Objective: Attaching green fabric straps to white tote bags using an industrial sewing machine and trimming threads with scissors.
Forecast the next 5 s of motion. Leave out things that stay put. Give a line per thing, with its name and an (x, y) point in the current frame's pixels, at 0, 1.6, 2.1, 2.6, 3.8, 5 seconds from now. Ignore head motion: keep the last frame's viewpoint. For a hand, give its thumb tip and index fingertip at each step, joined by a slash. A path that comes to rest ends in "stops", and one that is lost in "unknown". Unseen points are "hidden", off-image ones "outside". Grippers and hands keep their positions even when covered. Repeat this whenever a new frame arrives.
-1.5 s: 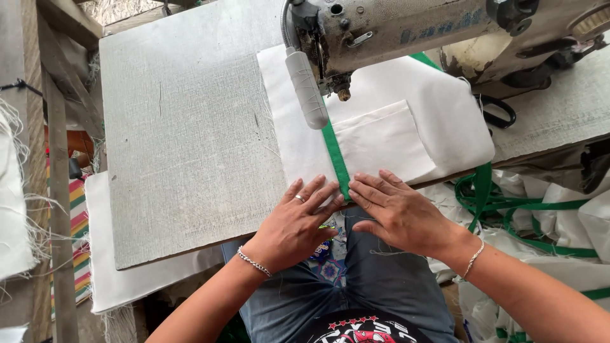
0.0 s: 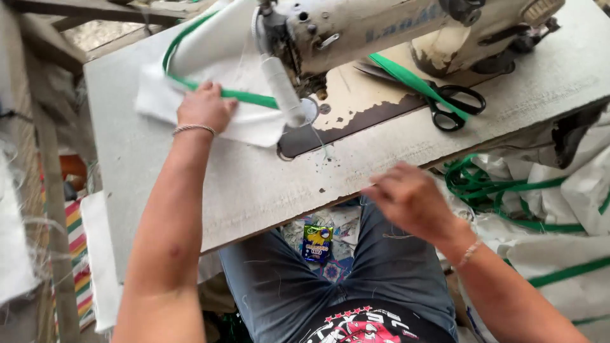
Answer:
white tote bag panel with pocket: (224, 86) (285, 183) (309, 180) (293, 204) (312, 180) (311, 175)
green fabric strap: (186, 81) (288, 247) (228, 255) (207, 269) (368, 169) (364, 169)
left hand: (237, 104)/(222, 97) (337, 185)/(322, 144) (370, 183)/(359, 141) (356, 215)/(348, 168) (336, 161)/(332, 134) (330, 166)/(326, 138)

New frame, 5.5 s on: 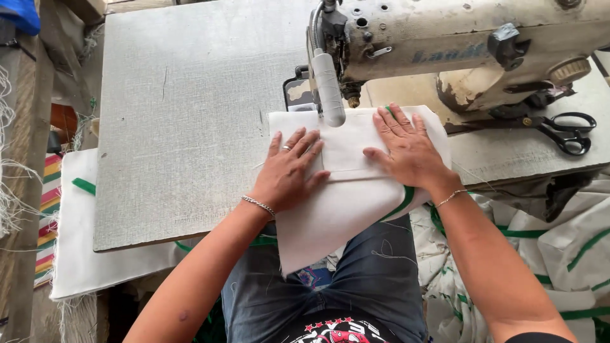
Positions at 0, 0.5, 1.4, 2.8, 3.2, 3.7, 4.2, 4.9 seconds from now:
white tote bag panel with pocket: (343, 181) (346, 182) (347, 177) (347, 174) (347, 171) (359, 186) stops
green fabric strap: (405, 200) (409, 199) (403, 206) (402, 207) (394, 216) (354, 247) (366, 304) (379, 271)
left hand: (327, 172)/(321, 143) (337, 166)/(331, 138) (339, 168)/(320, 135) (337, 166)/(319, 127) (366, 256)/(352, 252) (326, 271)/(318, 262) (366, 314)/(356, 308) (376, 314)/(363, 306)
right hand: (364, 152)/(373, 118) (368, 158)/(374, 117) (370, 147)/(372, 113) (370, 143)/(374, 110) (375, 139)/(377, 105) (404, 253)/(399, 257) (395, 267)/(395, 254) (388, 261)/(381, 270)

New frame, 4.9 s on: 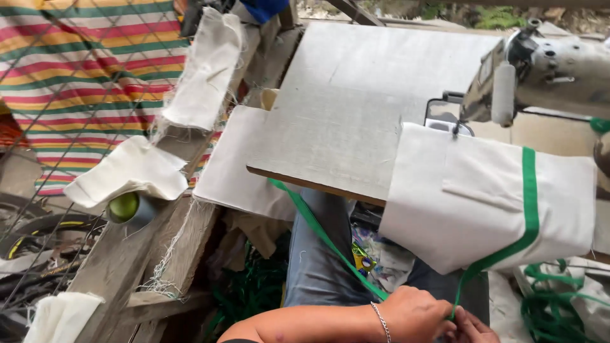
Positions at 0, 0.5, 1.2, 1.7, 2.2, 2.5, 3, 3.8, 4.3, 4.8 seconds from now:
white tote bag panel with pocket: (481, 198) (481, 198) (481, 198) (481, 198) (497, 186) (492, 187) (489, 194) (493, 189) (490, 192) (489, 187)
green fabric strap: (456, 305) (383, 302) (453, 277) (445, 262) (440, 251) (442, 268) (437, 263) (437, 263) (439, 258) (437, 249)
left hand: (451, 327)/(435, 318) (322, 313)/(294, 297) (395, 289)/(374, 265) (449, 143)/(439, 142) (455, 164)/(454, 150) (455, 177)/(455, 148) (453, 187)/(451, 153) (455, 178)/(450, 145) (457, 178)/(452, 143) (457, 173)/(451, 138)

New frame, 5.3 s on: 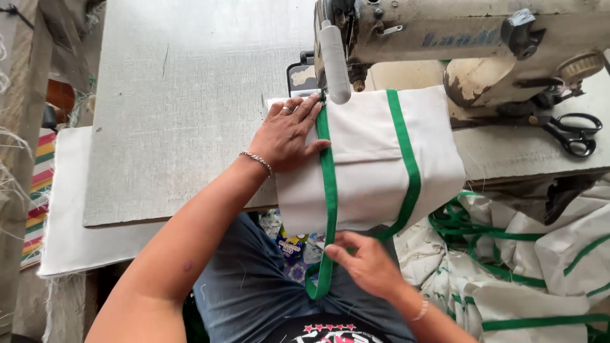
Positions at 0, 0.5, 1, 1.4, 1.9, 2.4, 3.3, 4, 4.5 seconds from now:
white tote bag panel with pocket: (362, 160) (363, 163) (361, 164) (362, 159) (361, 148) (360, 147) (352, 138) (346, 117) (349, 124)
green fabric strap: (330, 238) (335, 250) (337, 245) (337, 238) (335, 223) (333, 218) (330, 183) (328, 197) (333, 218)
left hand: (328, 140)/(318, 100) (325, 223)/(336, 209) (333, 223)/(338, 213) (322, 203)/(334, 198) (329, 211)/(335, 188) (330, 203)/(337, 192) (308, 162)/(323, 136) (324, 211)/(326, 174) (314, 199)/(324, 181)
right hand: (328, 244)/(327, 243) (334, 269)/(355, 289) (341, 211)/(330, 195) (339, 212)/(327, 196) (337, 210)/(328, 195) (335, 217)/(335, 190) (337, 175)/(327, 156) (351, 217)/(364, 221) (340, 257)/(354, 269)

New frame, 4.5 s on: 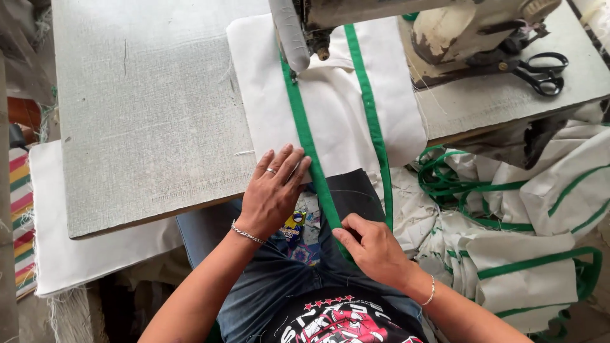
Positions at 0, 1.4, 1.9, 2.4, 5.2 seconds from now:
white tote bag panel with pocket: (326, 100) (324, 98) (320, 90) (305, 48) (269, 145)
green fabric strap: (324, 195) (319, 187) (314, 171) (306, 133) (273, 31)
left hand: (303, 180)/(310, 160) (309, 183)/(318, 174) (300, 199)/(308, 170) (290, 146)/(298, 117) (294, 118)/(294, 89)
right hand: (336, 232)/(351, 242) (322, 174)/(317, 167) (320, 177)/(312, 169) (310, 127)/(299, 115) unknown

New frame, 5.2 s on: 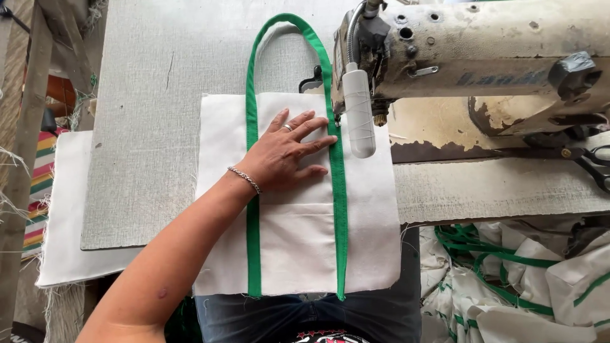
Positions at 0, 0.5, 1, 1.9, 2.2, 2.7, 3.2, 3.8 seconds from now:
white tote bag panel with pocket: (297, 195) (295, 194) (301, 194) (303, 178) (303, 161) (301, 142) (305, 129) (305, 110)
green fabric strap: (326, 81) (327, 84) (333, 92) (335, 108) (332, 112) (332, 96) (336, 90) (266, 72)
left hand: (329, 172)/(335, 141) (326, 173)/(334, 142) (336, 179)/(341, 146) (330, 230)/(351, 211) (329, 211)/(347, 192) (335, 225)/(351, 208) (333, 217)/(350, 202) (325, 205)/(346, 187)

